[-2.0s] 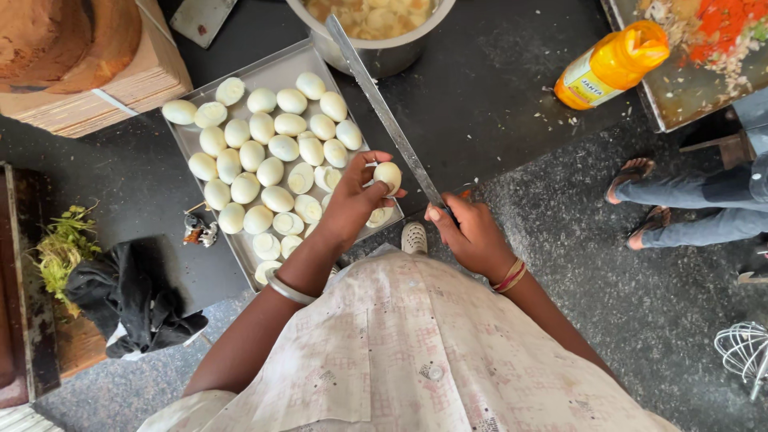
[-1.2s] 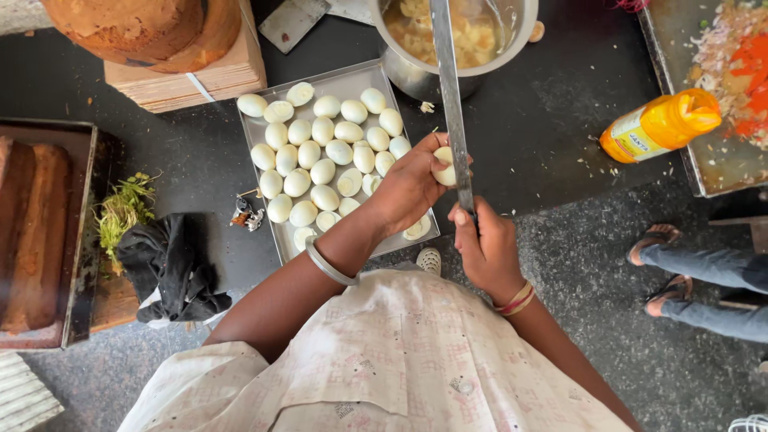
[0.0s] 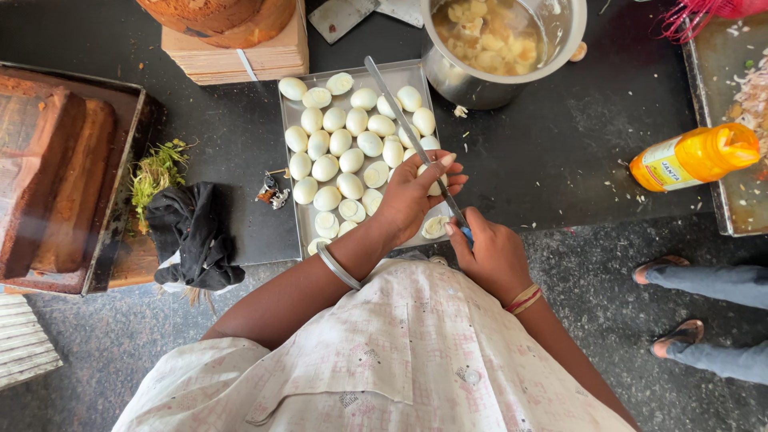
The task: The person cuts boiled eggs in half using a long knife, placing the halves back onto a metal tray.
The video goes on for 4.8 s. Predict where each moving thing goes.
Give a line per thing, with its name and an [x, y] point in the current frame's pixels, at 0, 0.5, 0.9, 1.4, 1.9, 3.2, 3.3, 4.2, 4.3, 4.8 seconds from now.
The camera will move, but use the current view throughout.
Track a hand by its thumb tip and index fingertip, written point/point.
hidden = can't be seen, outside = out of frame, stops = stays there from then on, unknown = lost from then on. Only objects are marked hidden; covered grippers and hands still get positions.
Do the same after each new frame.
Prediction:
long knife with blue handle: [416, 146] [413, 160] [414, 161] [429, 162] [440, 160] [455, 166] [453, 167] [455, 136] [453, 131] [443, 119]
peeled boiled egg: [433, 179] [427, 187] [430, 187] [444, 186] [437, 194] [417, 217] stops
left hand: [448, 159]/[451, 157] [435, 164]/[438, 162] [435, 166]/[438, 163] [447, 161]/[450, 158] [429, 160]/[453, 172] [420, 194]/[426, 173] [412, 202]/[419, 186] [409, 168]/[407, 147] [417, 163]/[414, 139] [426, 161]/[426, 150]
right hand: [448, 226]/[461, 229] [452, 233]/[459, 223] [451, 235]/[459, 225] [459, 234]/[465, 228] [467, 234]/[470, 229] [479, 238]/[481, 231] [478, 237]/[481, 231] [484, 210]/[481, 213] [483, 203]/[483, 210] [482, 184]/[484, 189]

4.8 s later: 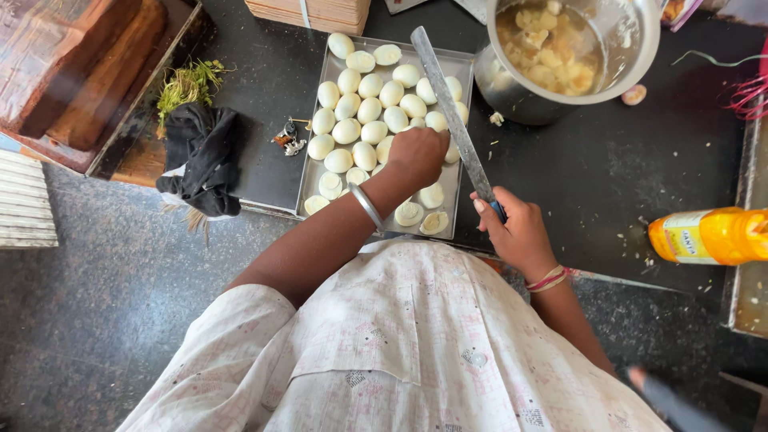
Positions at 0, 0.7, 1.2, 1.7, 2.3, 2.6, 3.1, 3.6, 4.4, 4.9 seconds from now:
long knife with blue handle: [457, 124] [427, 87] [411, 83] [418, 95] [404, 124] [394, 129] [387, 131] [386, 136] [495, 149] [493, 143]
peeled boiled egg: [450, 150] [422, 146] [416, 144] [411, 95] [403, 134] [395, 141] [395, 143] [395, 149] [442, 170] [440, 183]
left hand: [431, 161]/[434, 150] [419, 144]/[434, 124] [412, 144]/[433, 123] [405, 92]/[426, 70] [406, 113]/[415, 111] [395, 119]/[403, 114] [388, 120]/[396, 120] [382, 120]/[395, 115] [435, 173]/[455, 159] [426, 164]/[451, 146]
right hand: [476, 200]/[478, 205] [446, 183]/[456, 137] [425, 183]/[436, 138] [430, 199]/[448, 158] [421, 204]/[430, 175] [418, 206]/[423, 181] [418, 203]/[418, 180] [419, 204]/[418, 182] [485, 223]/[481, 207] [486, 217]/[482, 201]

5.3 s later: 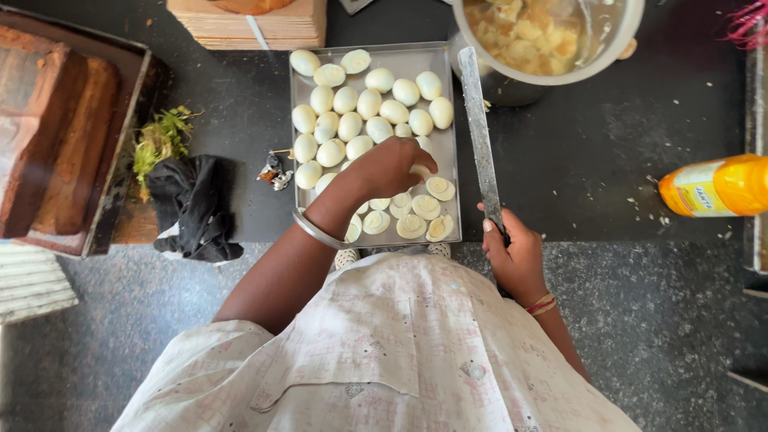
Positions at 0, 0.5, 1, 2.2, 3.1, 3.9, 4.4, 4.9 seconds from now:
long knife with blue handle: [484, 144] [483, 158] [469, 159] [386, 85] [378, 123] [364, 132] [360, 138] [361, 137]
peeled boiled egg: hidden hidden [412, 149] [390, 117] [399, 159] [367, 158] stops
left hand: [419, 181]/[432, 167] [421, 153]/[430, 132] [399, 152]/[417, 139] [382, 112]/[394, 92] [392, 147]/[406, 134] [375, 144]/[375, 132] [370, 146]/[372, 126] [366, 141]/[373, 123]
right hand: [487, 223]/[480, 207] [486, 232]/[478, 218] [476, 233]/[470, 218] [423, 189]/[419, 145] [409, 214]/[407, 168] [401, 223]/[406, 180] [401, 219]/[402, 180] [406, 215]/[406, 176]

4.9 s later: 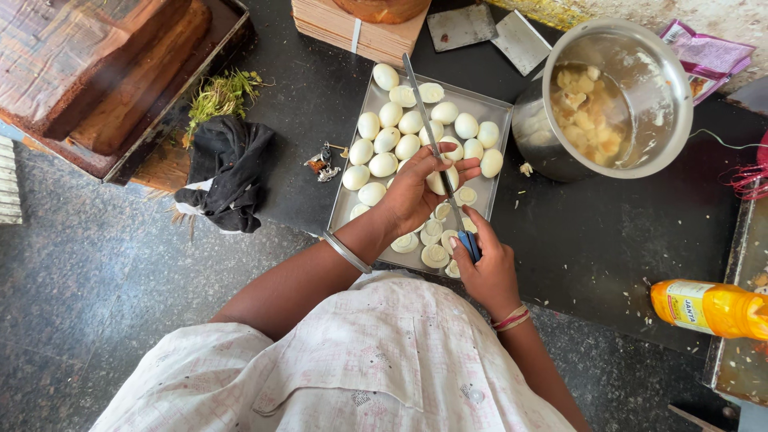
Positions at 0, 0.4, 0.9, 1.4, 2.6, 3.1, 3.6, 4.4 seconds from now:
long knife with blue handle: [439, 156] [445, 161] [448, 184] [442, 180] [524, 186] [532, 189] [510, 189] [505, 182]
peeled boiled egg: [442, 178] [449, 185] [455, 198] [459, 198] [477, 193] [484, 201] stops
left hand: [445, 161]/[453, 148] [443, 155]/[462, 161] [444, 155]/[475, 168] [440, 160]/[471, 172] [471, 197]/[484, 203] [466, 188]/[470, 167] [446, 203]/[464, 191] [453, 187]/[463, 170]
right hand: [454, 240]/[465, 205] [454, 241]/[465, 218] [462, 249]/[469, 239] [460, 250]/[463, 242] [500, 273]/[498, 259] [501, 272]/[500, 259] [492, 268]/[493, 254] [491, 264]/[491, 248]

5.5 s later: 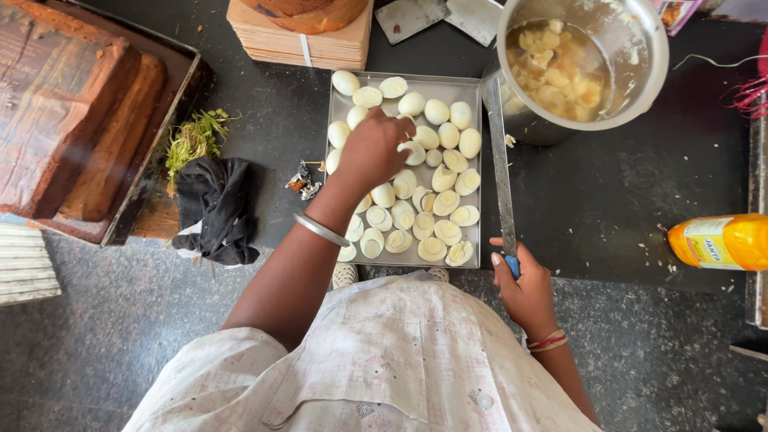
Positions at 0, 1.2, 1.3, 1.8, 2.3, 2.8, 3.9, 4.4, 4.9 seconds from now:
long knife with blue handle: [502, 174] [490, 176] [497, 175] [489, 180] [481, 182] [488, 180] [484, 184] [485, 185] [469, 167]
peeled boiled egg: hidden hidden hidden hidden [425, 131] [425, 131] [424, 135] [428, 154] [413, 177]
left hand: [406, 154]/[410, 136] [438, 195]/[442, 157] [433, 193]/[441, 158] [430, 181]/[443, 168] [423, 184]/[436, 173] [418, 181]/[438, 166] [397, 177]/[424, 162] [416, 177]/[440, 153] [416, 186]/[426, 155]
right hand: [494, 257]/[492, 243] [490, 256]/[487, 242] [492, 255]/[490, 242] [488, 258]/[487, 244] [484, 259]/[481, 246] [486, 258]/[485, 245] [486, 260]/[483, 247] [484, 259]/[483, 246] [476, 247]/[473, 233]

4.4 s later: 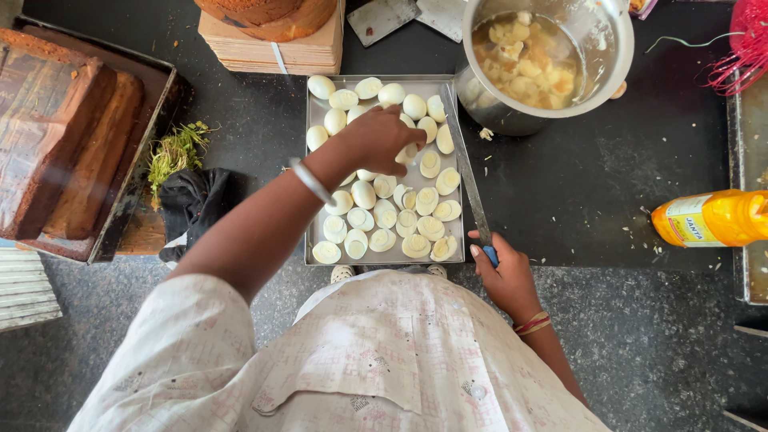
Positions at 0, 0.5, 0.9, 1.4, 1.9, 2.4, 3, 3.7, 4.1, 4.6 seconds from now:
long knife with blue handle: [467, 174] [448, 158] [397, 148] [381, 147] [342, 149] [350, 148] [345, 141] [351, 162] [353, 167] [358, 167]
peeled boiled egg: [406, 150] [391, 175] [356, 177] [358, 194] [355, 193] [364, 191] [367, 188] [333, 157] [312, 136] [329, 153]
left hand: [398, 174]/[419, 148] [396, 183]/[402, 151] [387, 190]/[367, 155] [340, 173]/[360, 174] [336, 171]/[359, 176] [350, 174]/[365, 173] [358, 173]/[372, 168] [318, 143]/[334, 136] [295, 122]/[314, 111] [308, 138]/[335, 135]
right hand: [474, 248]/[472, 236] [464, 238]/[460, 224] [433, 224]/[427, 211] [418, 224]/[411, 211] [394, 229]/[387, 218] [396, 231]/[390, 217] [389, 227]/[386, 212] [399, 242]/[394, 226] [404, 246]/[398, 229] [406, 239]/[399, 223]

